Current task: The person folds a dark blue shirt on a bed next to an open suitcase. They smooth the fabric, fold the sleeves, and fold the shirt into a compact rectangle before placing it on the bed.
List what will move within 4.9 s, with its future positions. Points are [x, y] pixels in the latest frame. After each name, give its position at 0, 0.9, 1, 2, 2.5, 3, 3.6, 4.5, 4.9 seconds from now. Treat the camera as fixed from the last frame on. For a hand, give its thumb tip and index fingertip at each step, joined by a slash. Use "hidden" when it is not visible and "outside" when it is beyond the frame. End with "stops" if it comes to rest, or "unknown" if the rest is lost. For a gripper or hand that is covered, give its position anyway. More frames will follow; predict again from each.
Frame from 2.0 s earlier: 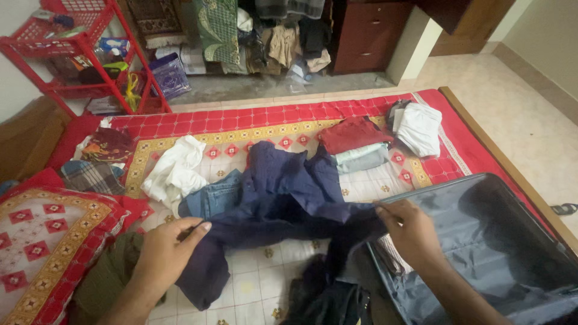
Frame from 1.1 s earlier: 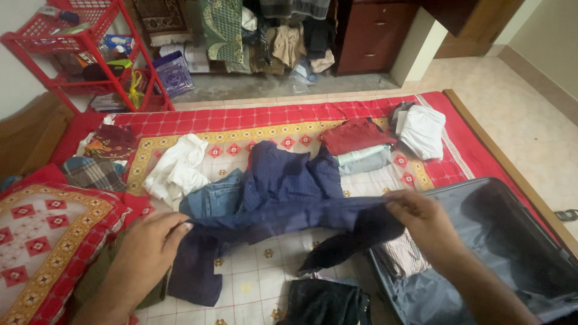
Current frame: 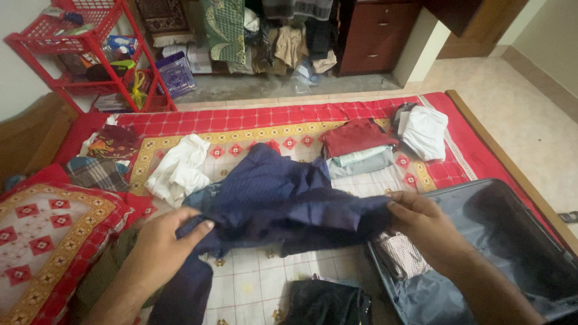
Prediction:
dark blue shirt: [280, 209] [284, 218] [283, 220] [283, 214] [284, 221] [280, 227] [279, 211] [281, 216] [283, 218]
left hand: [210, 227]/[200, 219] [193, 226]/[198, 226] [182, 219]/[194, 220] [290, 248]/[286, 257] [247, 234]/[248, 227] [191, 231]/[197, 234] [283, 234]/[289, 242] [285, 245]/[282, 258] [284, 264]/[265, 216]
right hand: [391, 203]/[380, 205] [430, 191]/[411, 195] [440, 192]/[413, 198] [298, 246]/[301, 232] [340, 218]/[339, 211] [403, 200]/[396, 218] [294, 230]/[294, 219] [290, 262]/[285, 238] [296, 251]/[285, 243]

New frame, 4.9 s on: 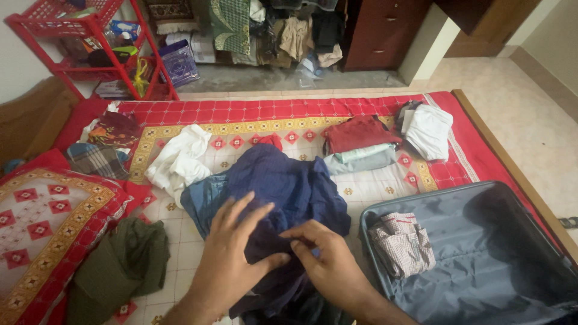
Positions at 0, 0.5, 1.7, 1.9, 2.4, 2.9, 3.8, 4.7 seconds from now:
dark blue shirt: [284, 212] [284, 205] [271, 205] [263, 207] [257, 210] [250, 213] [261, 200] [258, 215]
left hand: [283, 258]/[266, 209] [277, 234]/[268, 223] [247, 198]/[232, 185] [216, 199]/[201, 186] [207, 203]/[193, 191] [201, 197]/[192, 180] [252, 220]/[228, 223] [174, 202]/[170, 215]
right hand: [296, 245]/[285, 237] [296, 239]/[290, 216] [305, 224]/[299, 201] [291, 229]/[278, 193] [277, 246]/[272, 232] [258, 291]/[265, 289] [275, 226]/[286, 238] [340, 212]/[345, 193]

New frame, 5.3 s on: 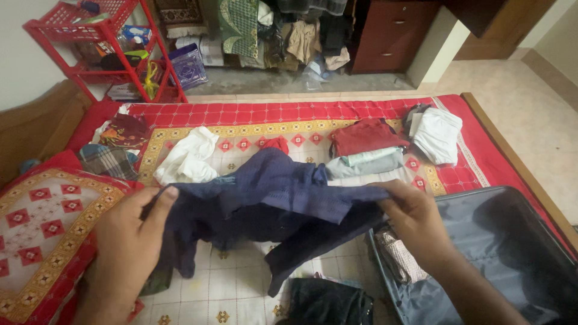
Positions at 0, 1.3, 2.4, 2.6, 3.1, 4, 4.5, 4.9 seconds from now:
dark blue shirt: [273, 204] [308, 25] [296, 232] [292, 219] [288, 210] [288, 221] [288, 216] [293, 212]
left hand: [177, 194]/[170, 198] [145, 38]/[152, 8] [223, 231]/[235, 241] [233, 218]/[242, 231] [205, 212]/[195, 214] [215, 239]/[205, 258] [267, 235]/[265, 249] [310, 242]/[308, 253]
right hand: [380, 203]/[366, 190] [488, 72]/[484, 66] [396, 230]/[387, 235] [367, 214]/[368, 222] [374, 213]/[375, 210] [369, 244]/[372, 241] [333, 233]/[331, 232] [317, 242]/[320, 238]

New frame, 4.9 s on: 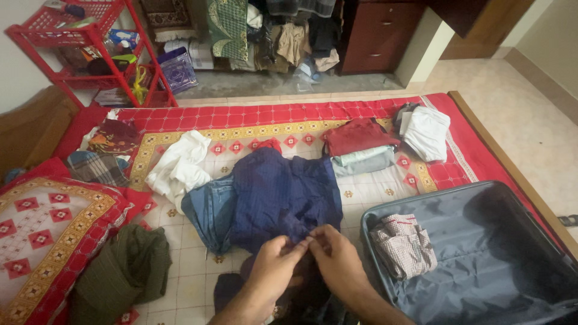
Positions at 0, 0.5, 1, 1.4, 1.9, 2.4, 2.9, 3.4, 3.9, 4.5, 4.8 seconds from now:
dark blue shirt: [287, 212] [286, 217] [284, 217] [278, 215] [274, 212] stops
left hand: [305, 241]/[304, 252] [292, 248]/[293, 258] [280, 245]/[285, 244] [263, 239]/[272, 238] [287, 247]/[285, 239] [272, 235]/[288, 242] [264, 230]/[275, 242] [271, 236]/[278, 244] [263, 218]/[256, 236] [250, 211]/[243, 233] [252, 211]/[244, 233]
right hand: [312, 241]/[315, 236] [306, 247]/[308, 236] [302, 246]/[298, 231] [301, 237]/[299, 220] [289, 232]/[284, 213] [287, 245]/[277, 219] [289, 256]/[272, 220] [289, 256]/[280, 227] [292, 252]/[297, 233] [288, 239]/[290, 234] [285, 255]/[291, 228]

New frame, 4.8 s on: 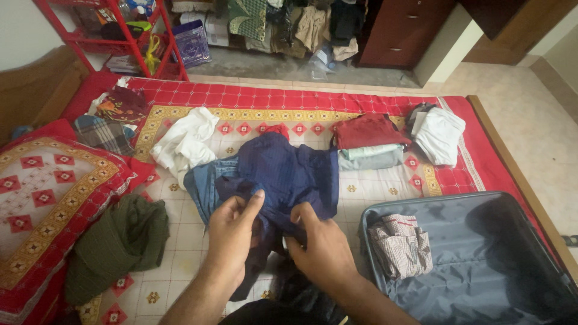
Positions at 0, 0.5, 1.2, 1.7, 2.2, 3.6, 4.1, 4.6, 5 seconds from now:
left hand: [259, 194]/[249, 216] [268, 198]/[258, 219] [259, 192]/[250, 218] [259, 193]/[252, 217] [256, 192]/[250, 214] [257, 206]/[258, 223] [255, 206]/[252, 226] [265, 217]/[270, 217] [279, 233]/[272, 209]
right hand: [287, 242]/[296, 216] [293, 239]/[297, 216] [290, 238]/[295, 227] [288, 239]/[302, 228] [295, 230]/[300, 222] [306, 222]/[314, 218] [316, 221]/[327, 219] [294, 232]/[298, 224] [291, 229]/[296, 224]

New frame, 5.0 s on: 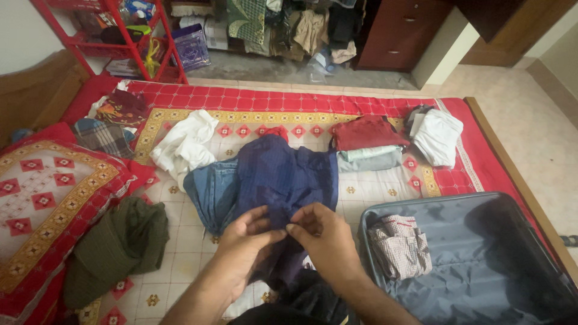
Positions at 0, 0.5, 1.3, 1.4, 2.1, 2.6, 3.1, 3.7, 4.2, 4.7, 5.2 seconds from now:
dark blue shirt: [284, 199] [285, 198] [284, 197] [285, 196] [281, 208] [285, 206] [303, 183] [457, 180] [338, 225] [346, 231] [388, 227]
left hand: [280, 233]/[272, 209] [273, 232]/[268, 210] [285, 227]/[275, 222] [287, 228]/[283, 233] [225, 222]/[220, 213] [173, 211]/[163, 209] [154, 162]/[158, 158] outside/[556, 83] [220, 214]/[223, 219] [236, 237]/[238, 242] [316, 227]/[309, 228]
right hand: [291, 229]/[296, 223] [289, 231]/[294, 220] [293, 233]/[300, 222] [292, 235]/[298, 223] [339, 220]/[337, 202] [409, 199]/[407, 189] [456, 170]/[447, 164] [450, 169]/[447, 161] [397, 204]/[399, 201] [336, 230]/[342, 228] [349, 230]/[354, 232]

